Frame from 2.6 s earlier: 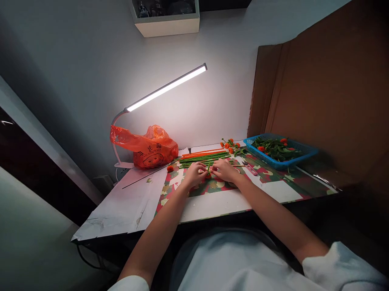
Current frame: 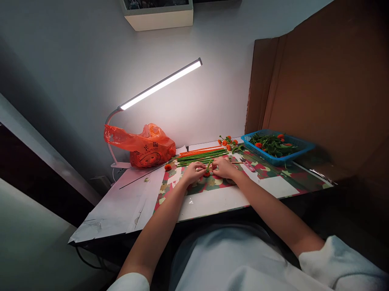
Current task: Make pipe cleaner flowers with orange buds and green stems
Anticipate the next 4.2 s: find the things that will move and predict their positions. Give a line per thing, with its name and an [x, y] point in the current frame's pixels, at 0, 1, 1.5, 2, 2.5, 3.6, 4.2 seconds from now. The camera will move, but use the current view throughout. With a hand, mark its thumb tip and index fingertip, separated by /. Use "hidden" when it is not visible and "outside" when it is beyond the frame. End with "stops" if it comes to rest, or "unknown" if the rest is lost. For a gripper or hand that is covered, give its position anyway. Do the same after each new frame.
right hand: [214, 170]/[214, 172] [214, 168]/[214, 168] [208, 159]/[207, 165] [208, 167]/[207, 167] [208, 168]/[207, 167] [210, 166]/[210, 163] [211, 166]/[207, 164]

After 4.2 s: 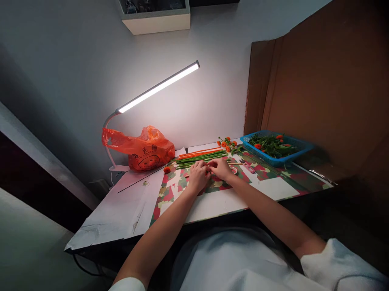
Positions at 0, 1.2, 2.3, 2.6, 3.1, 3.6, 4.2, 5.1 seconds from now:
left hand: [209, 172]/[210, 173] [205, 173]/[206, 171] [205, 169]/[205, 171] [207, 170]/[207, 172] [204, 168]/[209, 173] [205, 168]/[206, 165] [202, 162]/[205, 164] [207, 167]/[209, 166]
right hand: [211, 168]/[206, 166] [208, 173]/[197, 169] [208, 169]/[208, 169] [211, 169]/[207, 169] [208, 169]/[205, 170] [209, 164]/[206, 166] [207, 164]/[206, 166] [208, 162]/[212, 167]

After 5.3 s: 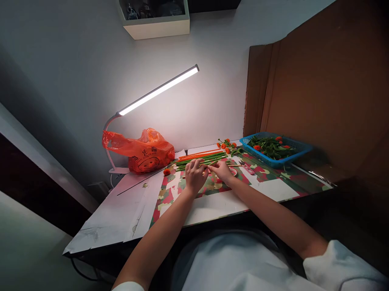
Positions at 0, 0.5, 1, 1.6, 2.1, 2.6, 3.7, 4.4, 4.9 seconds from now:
orange flower bud with green stem: [205, 167] [208, 175] [207, 178] [202, 177] [205, 165] [200, 162] stops
left hand: [206, 168]/[208, 168] [208, 173]/[208, 176] [207, 173]/[206, 176] [204, 173]/[204, 175] [207, 169]/[210, 169] [205, 164]/[203, 167] stops
right hand: [206, 166]/[208, 169] [209, 169]/[210, 173] [208, 171]/[203, 169] [206, 172]/[206, 176] [205, 171]/[205, 175] [203, 174]/[204, 176] [204, 167]/[204, 172] [204, 162]/[206, 167] [204, 164]/[206, 168]

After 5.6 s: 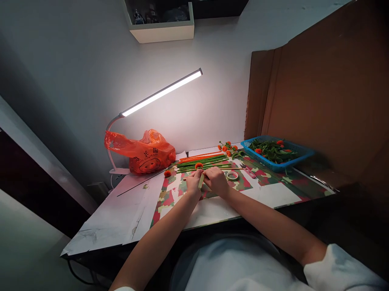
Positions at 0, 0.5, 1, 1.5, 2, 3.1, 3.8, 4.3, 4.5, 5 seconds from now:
left hand: [204, 168]/[201, 174] [203, 169]/[202, 174] [204, 166]/[205, 168] stops
right hand: [202, 174]/[204, 178] [203, 175]/[203, 177] [206, 171]/[206, 172] [206, 168]/[208, 169] [206, 170]/[205, 171] [204, 168]/[205, 171] [207, 173]/[205, 177] [204, 171]/[204, 175] [205, 169]/[205, 171] [204, 171]/[204, 177]

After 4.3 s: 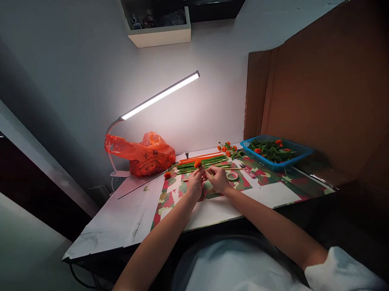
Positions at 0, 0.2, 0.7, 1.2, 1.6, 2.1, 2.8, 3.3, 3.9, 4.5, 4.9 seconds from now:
right hand: [204, 172]/[204, 176] [204, 170]/[205, 172] [203, 172]/[204, 178] [205, 171]/[205, 176] [204, 170]/[204, 174] [204, 172]/[206, 181] [205, 175]/[210, 183] [204, 171]/[205, 176] [201, 174]/[204, 182] [204, 170]/[203, 175] [202, 171]/[200, 178]

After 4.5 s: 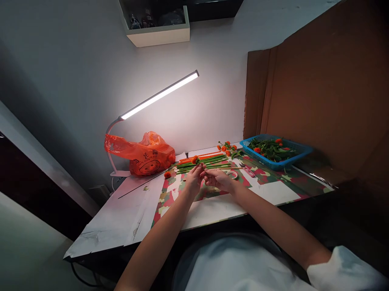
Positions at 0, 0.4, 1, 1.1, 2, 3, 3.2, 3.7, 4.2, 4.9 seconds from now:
left hand: [203, 164]/[203, 165] [202, 165]/[201, 168] [206, 166]/[205, 165] [205, 166]/[204, 166] [204, 164]/[206, 164] [205, 165]/[204, 169] [201, 164]/[201, 166] [201, 164]/[203, 167] [207, 166]/[206, 168] [208, 168]/[202, 173]
right hand: [203, 170]/[202, 175] [201, 170]/[199, 177] [204, 168]/[204, 174] [203, 169]/[203, 175] [201, 170]/[202, 179] [200, 173]/[203, 184] [200, 173]/[201, 184] [199, 174]/[201, 185] [200, 169]/[201, 180] [203, 177]/[205, 185]

